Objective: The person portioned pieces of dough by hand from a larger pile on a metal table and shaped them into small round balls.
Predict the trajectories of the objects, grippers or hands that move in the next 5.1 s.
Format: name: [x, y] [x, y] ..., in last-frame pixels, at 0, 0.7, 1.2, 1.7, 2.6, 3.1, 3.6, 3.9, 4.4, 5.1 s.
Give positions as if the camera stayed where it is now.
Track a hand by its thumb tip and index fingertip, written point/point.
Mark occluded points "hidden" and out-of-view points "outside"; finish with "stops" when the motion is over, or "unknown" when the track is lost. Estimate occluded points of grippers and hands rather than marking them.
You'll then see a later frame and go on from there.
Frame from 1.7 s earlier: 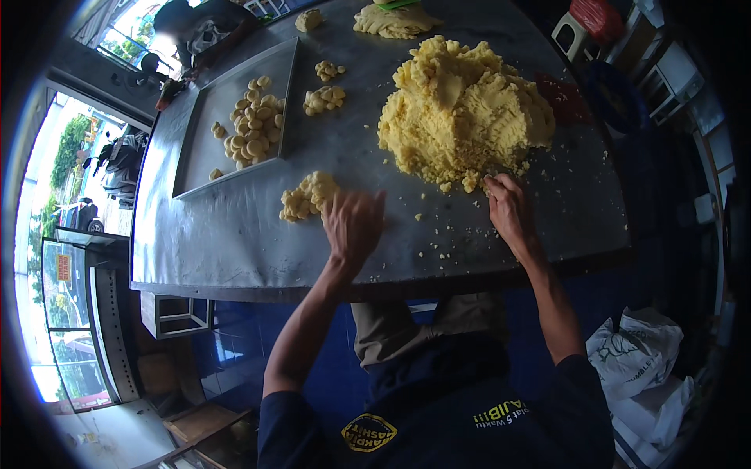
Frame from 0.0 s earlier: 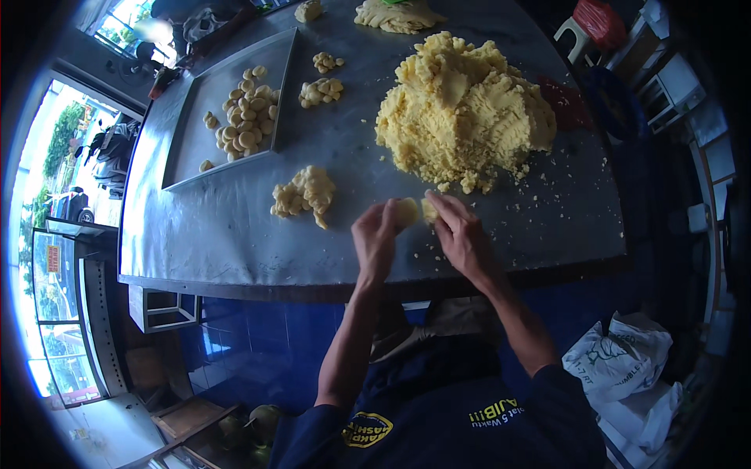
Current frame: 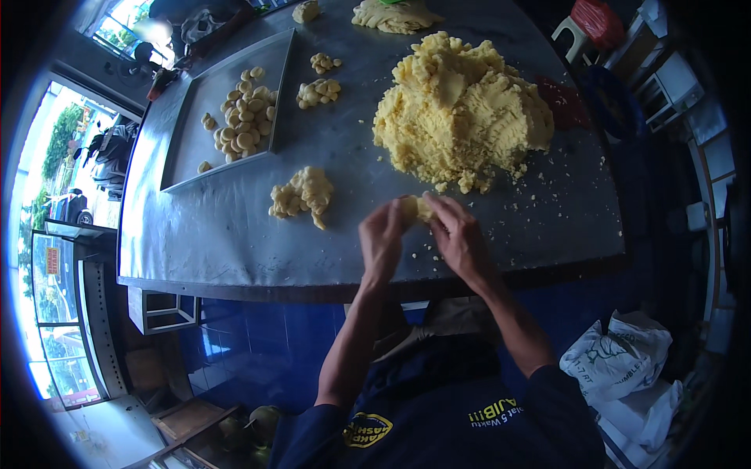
small pale dough piece: [407, 210] [402, 230] [387, 222] [374, 215] [386, 233] hidden hidden hidden hidden hidden
small pale dough piece: hidden hidden hidden hidden hidden hidden [275, 225] [333, 236] [349, 229] [371, 219]
lump of crumbly yellow filling: hidden hidden hidden hidden hidden [479, 187] [482, 193] [470, 192] [482, 192] [415, 238]
left hand: [396, 203]/[404, 202] [414, 228]/[405, 216] [422, 231]/[414, 223] [376, 212]/[386, 212] [384, 177]/[372, 181] [304, 215]/[291, 196] [281, 216]/[271, 218] [349, 224]/[346, 215] [387, 184]/[370, 174] [375, 232]/[366, 216]
right hand: [442, 225]/[430, 197] [410, 225]/[403, 212] [427, 210]/[424, 187] [471, 187]/[462, 179] [474, 188]/[466, 175] [487, 194]/[480, 177] [490, 202]/[478, 191] [483, 200]/[469, 190] [480, 203]/[477, 187] [432, 254]/[420, 248]

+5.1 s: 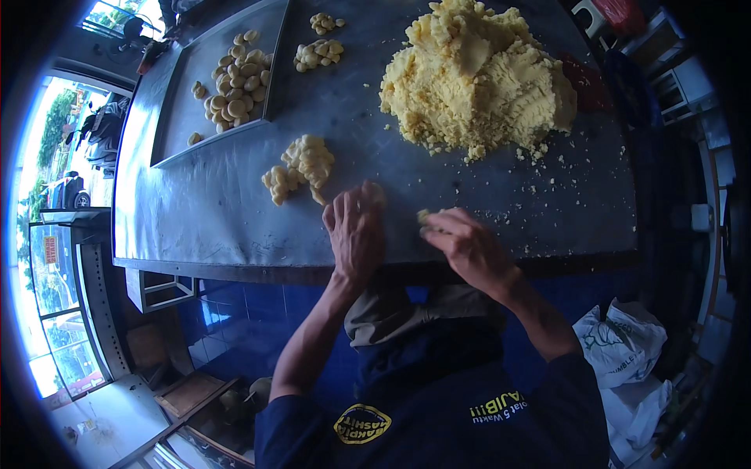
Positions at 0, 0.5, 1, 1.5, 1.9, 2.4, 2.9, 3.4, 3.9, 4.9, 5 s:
small pale dough piece: [375, 193] [386, 199] [399, 208] [410, 210] [421, 214] hidden hidden hidden [395, 200] [201, 135] [201, 135]
lump of crumbly yellow filling: [424, 217] [432, 190] [399, 197] [432, 191] [435, 186] hidden hidden hidden hidden hidden hidden
left hand: [380, 208]/[370, 190] [375, 192]/[380, 185] [417, 207]/[409, 192] [425, 214]/[418, 201] [432, 220]/[428, 207] [434, 221]/[430, 208] [406, 190]/[417, 196] [403, 196]/[400, 186] [388, 145]/[377, 153] [275, 186]/[279, 188] [274, 178]/[284, 177]
right hand: [442, 235]/[429, 228] [442, 206]/[429, 186] [419, 216]/[409, 199] [425, 210]/[425, 181] [429, 209]/[427, 174] [427, 208]/[422, 172] [468, 115]/[468, 94] [464, 154]/[466, 143] [479, 171]/[473, 157] [486, 177]/[483, 151] [484, 173]/[481, 152]

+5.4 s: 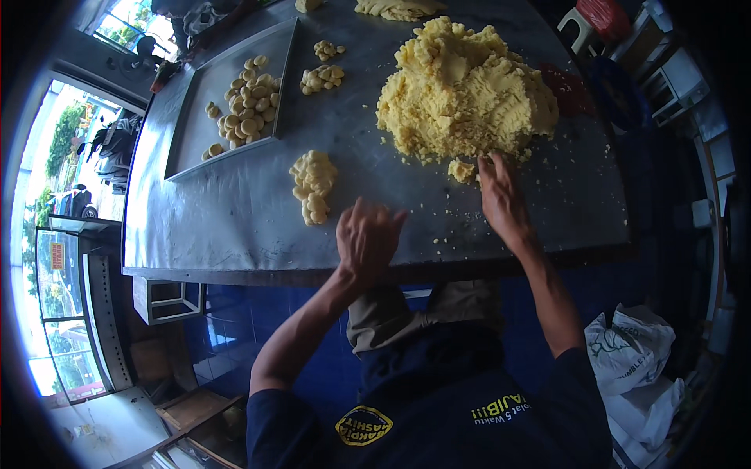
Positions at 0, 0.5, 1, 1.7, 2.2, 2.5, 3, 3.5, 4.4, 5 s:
small pale dough piece: hidden hidden hidden [409, 192] [408, 192] [413, 195] [405, 193] [397, 191] [391, 205] [388, 213]
left hand: [402, 209]/[381, 203] [410, 179]/[394, 163] [396, 176]/[382, 170] [401, 189]/[401, 185] [424, 203]/[417, 196] [424, 208]/[416, 198] [431, 217]/[428, 206] [395, 187]/[409, 192] [380, 208]/[381, 199] [379, 189]/[376, 178]
right hand: [490, 181]/[483, 160] [481, 185]/[481, 162] [482, 178]/[477, 162] [495, 192]/[485, 172] [424, 209]/[412, 194] [421, 213]/[411, 198] [429, 207]/[419, 175] [478, 161]/[473, 140] [482, 193]/[475, 168] [481, 185]/[478, 172]

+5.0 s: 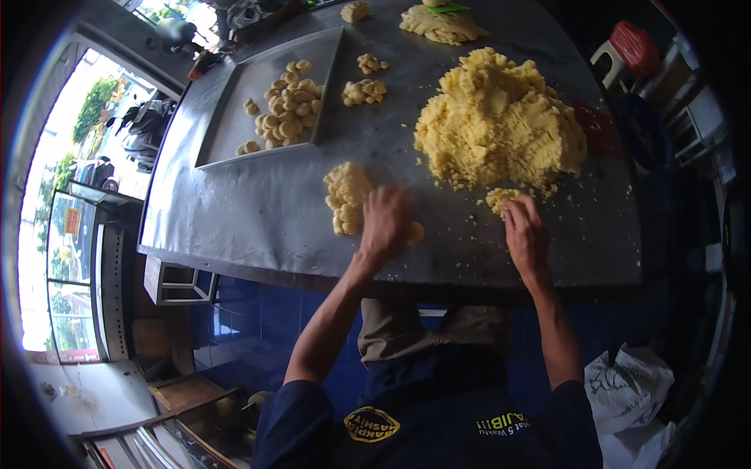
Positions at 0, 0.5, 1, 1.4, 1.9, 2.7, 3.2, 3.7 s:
left hand: [410, 207]/[409, 196] [336, 207]/[331, 194] [338, 210]/[340, 201] [382, 224]/[379, 214] [439, 195]/[424, 177] [423, 220]/[408, 204] [425, 209]/[423, 205] [449, 224]/[443, 215]
right hand: [507, 215]/[506, 202] [509, 216]/[512, 187] [516, 209]/[506, 190] [518, 211]/[516, 190] [515, 210]/[514, 193] [521, 233]/[516, 212] [521, 219]/[516, 201] [450, 233]/[441, 219]

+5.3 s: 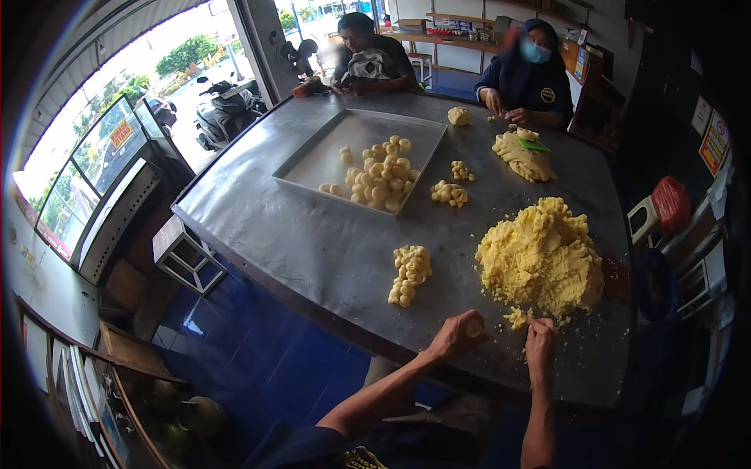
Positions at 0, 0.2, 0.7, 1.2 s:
left hand: [487, 336]/[480, 324] [484, 334]/[480, 321] [484, 331]/[479, 328] [472, 318]/[471, 314]
right hand: [532, 327]/[533, 318] [500, 323]/[500, 308] [500, 321]/[499, 301] [528, 327]/[527, 317]

